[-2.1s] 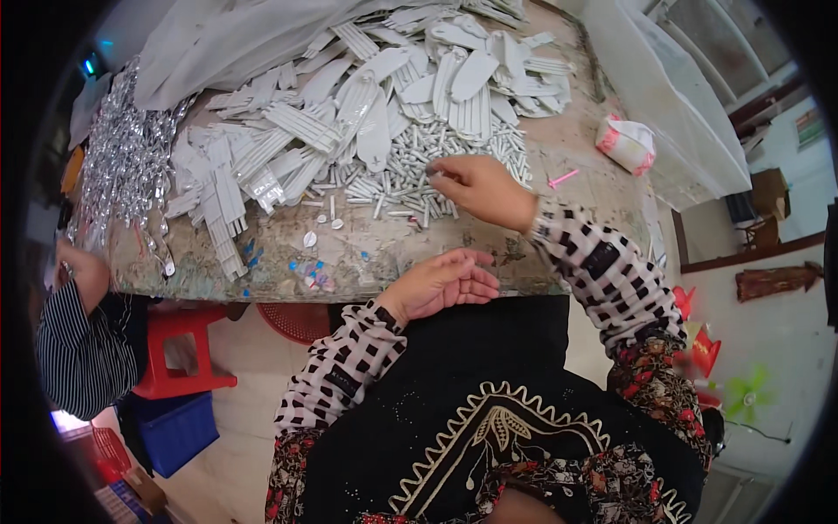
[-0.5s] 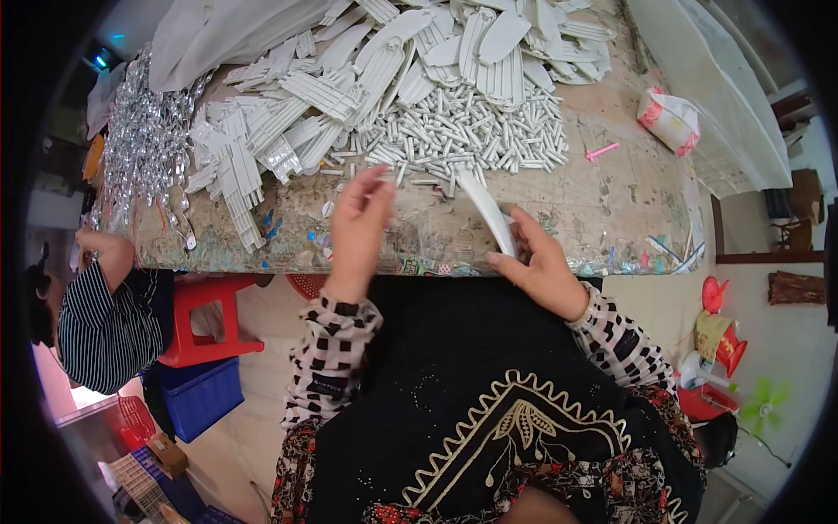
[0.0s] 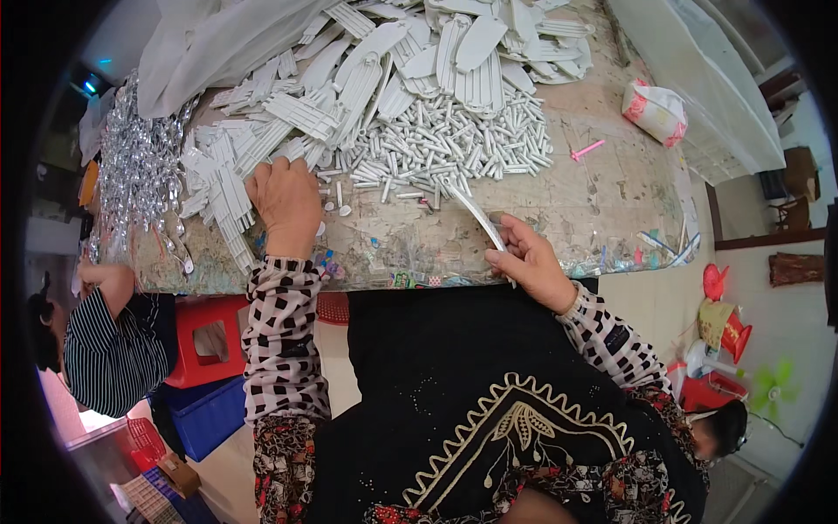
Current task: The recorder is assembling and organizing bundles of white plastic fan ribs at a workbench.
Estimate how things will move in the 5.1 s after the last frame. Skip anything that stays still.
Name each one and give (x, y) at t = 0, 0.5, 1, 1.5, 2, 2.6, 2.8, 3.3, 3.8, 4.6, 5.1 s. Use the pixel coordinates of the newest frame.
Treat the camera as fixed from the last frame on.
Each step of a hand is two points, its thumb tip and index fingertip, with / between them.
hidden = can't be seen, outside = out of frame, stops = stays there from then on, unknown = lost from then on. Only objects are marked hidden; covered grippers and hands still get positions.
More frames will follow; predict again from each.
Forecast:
white curved oval plastic plate: (482, 223) (480, 220) (518, 199) (523, 201) (504, 212) (521, 221) (529, 217) (503, 211) (518, 261) (425, 246) (424, 244)
white ribbed rectangular plastic plate: (302, 115) (309, 120) (321, 118) (436, 226) (444, 242) (452, 255) (456, 255) (441, 230) (483, 262) (407, 242) (409, 243)
small white plastic pin: hidden hidden hidden hidden hidden hidden hidden hidden hidden (441, 195) (432, 222)
left hand: (308, 178)/(301, 168) (290, 129)/(305, 101) (358, 80)/(348, 73) (436, 150)/(467, 139) (472, 187)/(477, 159) (479, 198)/(481, 171) (483, 193)/(489, 172) (490, 189)/(490, 165) (515, 284)/(513, 248) (414, 261)/(402, 251) (411, 260)/(402, 251)
right hand: (492, 255)/(495, 218) (489, 254)/(491, 216) (530, 216)/(514, 192) (525, 254)/(519, 187) (513, 275)/(511, 210) (531, 276)/(523, 212) (538, 267)/(527, 202) (503, 276)/(504, 205) (539, 255)/(534, 237) (451, 204)/(440, 193) (436, 218)/(437, 207)

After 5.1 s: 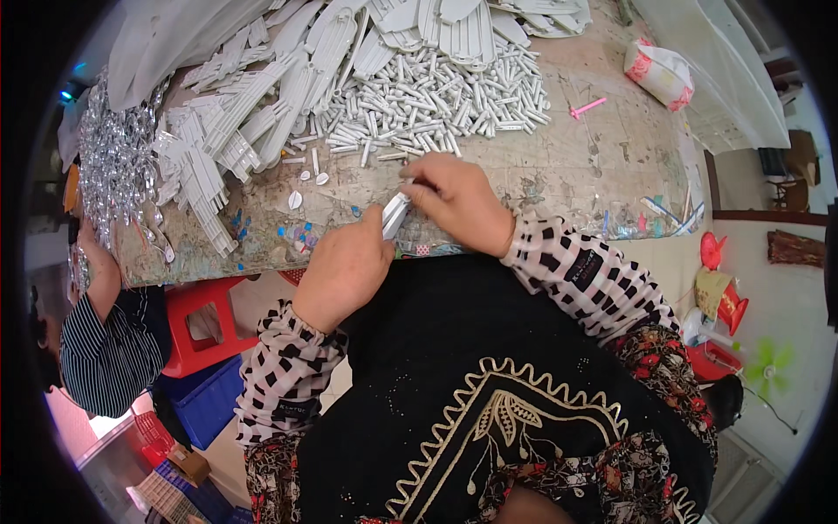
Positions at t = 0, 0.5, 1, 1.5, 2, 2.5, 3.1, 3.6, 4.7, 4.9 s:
white curved oval plastic plate: (395, 220) (396, 223) (393, 220) (413, 206) (734, 172) (821, 217) (710, 143) hidden hidden hidden
white ribbed rectangular plastic plate: (389, 212) (390, 217) (388, 215) (448, 291) (732, 177) (819, 219) (715, 153) hidden hidden hidden
white curved oval plastic plate: (460, 8) (460, 8) (460, 8) (460, 8) (460, 8) (460, 8) (460, 8) (460, 8) (463, 224) (475, 251)
left hand: (382, 240)/(372, 229) (381, 246)/(370, 233) (381, 238)/(375, 222) (418, 190)/(419, 161) (574, 188)/(571, 185) (548, 191)/(552, 185) (542, 182)/(554, 176) (525, 206)/(538, 198) (379, 299)/(382, 283) (346, 302)/(364, 293)
right hand: (409, 188)/(410, 174) (379, 164)/(378, 156) (355, 173)/(359, 176) (477, 230)/(464, 203) (720, 240)/(711, 233) (785, 246)/(774, 232) (746, 173)/(724, 186) (589, 20)/(569, 17) (436, 329)/(401, 283) (405, 366)/(377, 299)

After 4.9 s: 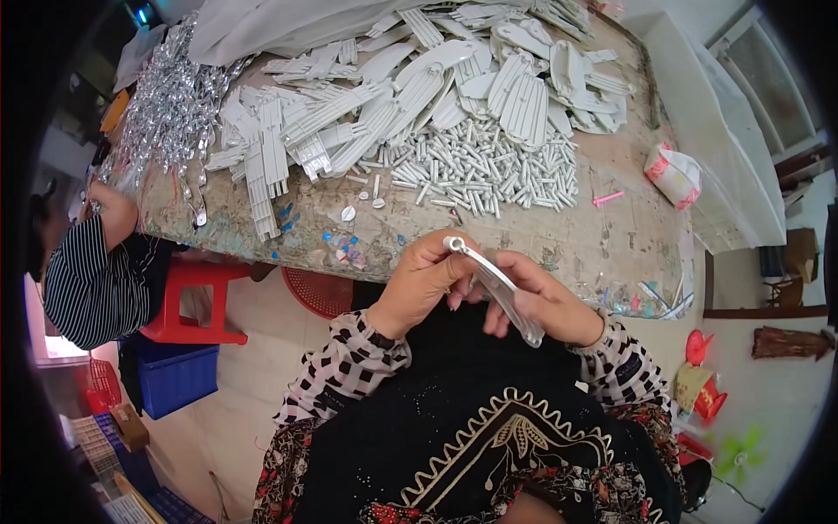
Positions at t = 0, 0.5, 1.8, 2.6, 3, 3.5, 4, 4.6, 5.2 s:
white curved oval plastic plate: (500, 288) (523, 257) (536, 253) (543, 234) (529, 253) (497, 251) (493, 233) (483, 228) (500, 293)
white ribbed rectangular plastic plate: (333, 111) (344, 101) (447, 206) (457, 189) (437, 222) (465, 235) (471, 258) (463, 221) (496, 277)
left hand: (468, 256)/(475, 257) (347, 109)/(336, 94) (459, 206)/(461, 198) (525, 182)/(509, 129) (496, 148)/(535, 134) (584, 219)/(573, 165) (570, 201)/(561, 169) (568, 205)/(562, 182) (548, 283)/(551, 245)
right hand: (512, 296)/(481, 265) (539, 259)/(527, 237) (568, 265)/(549, 221) (618, 216)/(572, 192) (627, 254)/(575, 208) (571, 269)/(587, 207) (558, 252)/(562, 198) (546, 252)/(570, 196) (580, 257)/(580, 244)

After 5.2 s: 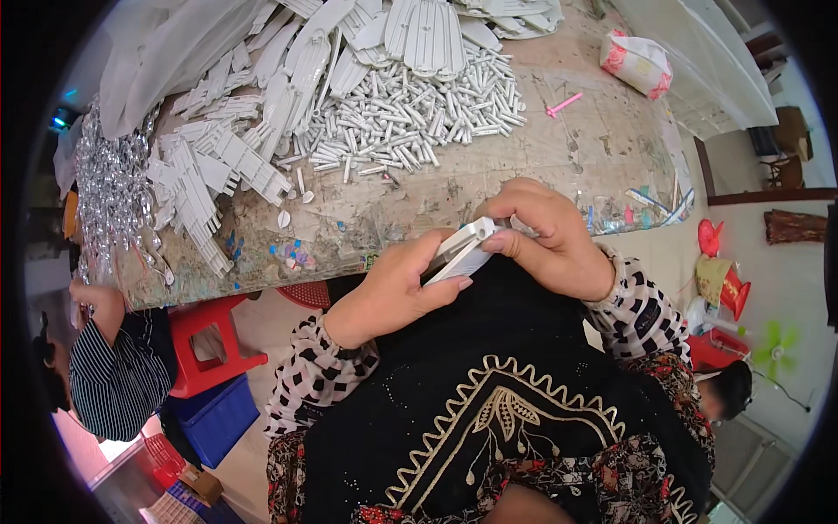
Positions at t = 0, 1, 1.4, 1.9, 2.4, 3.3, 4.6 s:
white curved oval plastic plate: (463, 262) (342, 241) (344, 240) (376, 248) (412, 258) (363, 235) (659, 173)
white ribbed rectangular plastic plate: (456, 244) (335, 236) (336, 234) (369, 243) (405, 252) (384, 312) (671, 174)
small white plastic pin: hidden (355, 176) (355, 212) hidden hidden hidden hidden
left hand: (464, 283)/(460, 226) (330, 267)/(317, 268) (330, 264)/(317, 261) (333, 264)/(318, 263) (391, 280)/(379, 270) (365, 219)/(378, 206) (499, 157)/(528, 167)
right hand: (489, 245)/(486, 225) (372, 191)/(363, 179) (377, 221)/(367, 210) (349, 242)/(352, 232) (356, 189)/(371, 192) (433, 224)/(428, 210) (677, 210)/(678, 208)

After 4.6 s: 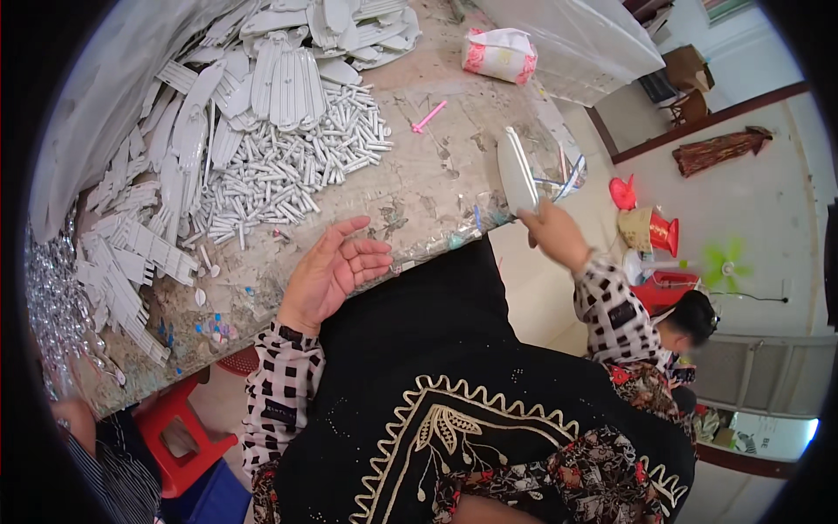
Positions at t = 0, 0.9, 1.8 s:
left hand: (334, 226)/(368, 222) (300, 270)/(334, 253) (156, 311)/(124, 322)
right hand: (542, 204)/(544, 200) (382, 336)/(354, 310) (369, 369)/(357, 345)

